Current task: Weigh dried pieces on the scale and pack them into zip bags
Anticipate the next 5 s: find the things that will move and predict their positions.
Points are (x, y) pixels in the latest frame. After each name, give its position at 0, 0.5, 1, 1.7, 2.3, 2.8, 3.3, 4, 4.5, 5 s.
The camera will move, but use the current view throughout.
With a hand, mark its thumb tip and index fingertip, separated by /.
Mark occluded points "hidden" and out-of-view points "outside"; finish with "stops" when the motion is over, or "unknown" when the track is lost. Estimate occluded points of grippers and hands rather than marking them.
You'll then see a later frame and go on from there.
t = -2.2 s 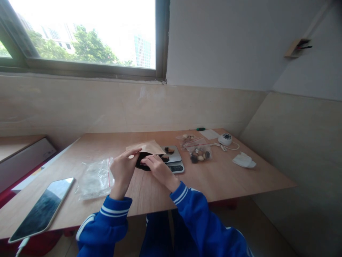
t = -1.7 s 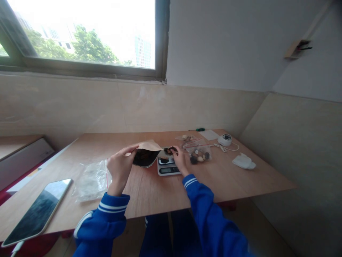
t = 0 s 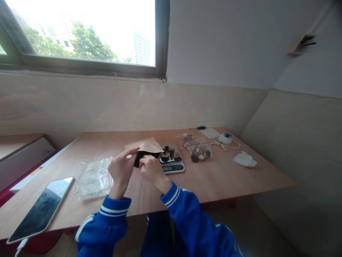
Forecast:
left hand: (135, 151)/(135, 148) (137, 158)/(139, 153) (135, 156)/(135, 152) (133, 156)/(133, 152) (135, 157)/(136, 153) (134, 160)/(136, 155) (136, 160)/(137, 155) (142, 160)/(144, 156) (142, 162)/(143, 157) (139, 161)/(140, 157)
right hand: (142, 164)/(139, 169) (137, 159)/(132, 155) unknown

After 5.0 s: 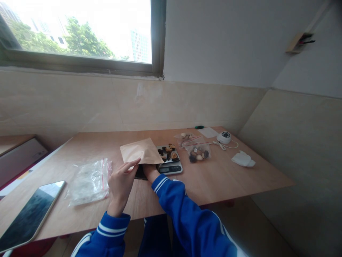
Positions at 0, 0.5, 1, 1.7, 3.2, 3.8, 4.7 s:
brown kraft paper pouch: (141, 152) (141, 151) (140, 152) (134, 151) (131, 153) stops
clear zip bag with red seal: hidden hidden hidden hidden (107, 151) (150, 140) (144, 154)
pale dried peel piece: hidden hidden (153, 160) (166, 149) (166, 149) hidden hidden
left hand: (135, 164)/(136, 158) (132, 162)/(133, 156) (129, 156)/(129, 152) (120, 162)/(121, 157) (112, 162)/(110, 155) (137, 151)/(139, 150) (139, 162)/(140, 163)
right hand: (141, 159)/(139, 153) (143, 164)/(138, 162) (161, 161)/(159, 160) (177, 151)/(177, 150) (156, 164)/(153, 159) (171, 147)/(167, 149) (190, 153)/(190, 154)

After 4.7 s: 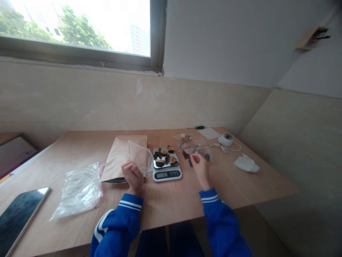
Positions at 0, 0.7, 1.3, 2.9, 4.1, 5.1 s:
dark dried peel piece: (186, 155) (189, 171) (189, 171) hidden hidden hidden
orange-brown dried peel piece: hidden hidden hidden hidden (171, 148) (187, 170)
right hand: (190, 156)/(189, 157) (194, 171)/(193, 173) (194, 172)/(194, 173) unknown

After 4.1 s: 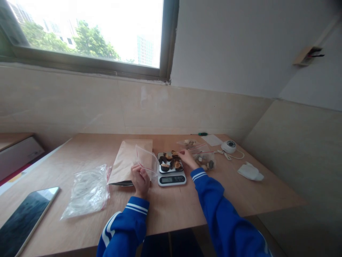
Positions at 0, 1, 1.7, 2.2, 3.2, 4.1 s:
orange-brown dried peel piece: (175, 153) (192, 176) (191, 174) (192, 171) hidden hidden
right hand: (178, 152)/(179, 154) (194, 173)/(195, 176) (194, 173)/(195, 176) (192, 175)/(193, 177) (194, 162)/(190, 168) (192, 163)/(189, 169)

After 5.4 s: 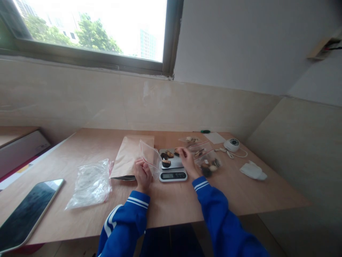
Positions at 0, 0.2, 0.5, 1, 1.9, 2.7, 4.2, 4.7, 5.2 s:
clear zip bag with red seal: (151, 156) (155, 159) (155, 159) (152, 158) (153, 158) (152, 160) (165, 180) (173, 182) (175, 184)
handful of dried peel pieces: (177, 153) (175, 149) (165, 153) (150, 163) hidden (150, 158) (164, 183) (174, 185) (176, 186)
left hand: (145, 164)/(146, 165) (149, 165)/(151, 166) (154, 165)/(155, 167) (146, 165)/(148, 165) (147, 164)/(149, 165) (144, 165)/(145, 165) (155, 167)/(155, 170) (160, 168)/(160, 169) (162, 172)/(159, 171)
right hand: (179, 149)/(176, 151) (181, 140)/(175, 146) (166, 143)/(162, 153) (170, 147)/(165, 146) (164, 143)/(159, 145) (176, 153)/(175, 152) unknown

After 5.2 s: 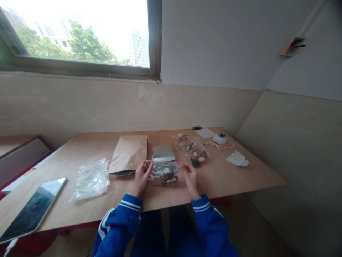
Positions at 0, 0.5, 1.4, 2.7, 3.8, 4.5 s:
left hand: (154, 165)/(152, 165) (152, 165)/(150, 166) (153, 167)/(152, 167) (158, 169)/(157, 169) (162, 173)/(162, 174) (160, 173)/(159, 171)
right hand: (182, 165)/(181, 167) (181, 166)/(180, 165) (186, 165)/(184, 165) (179, 168)/(177, 166) (165, 171)/(165, 174) (167, 171)/(166, 174)

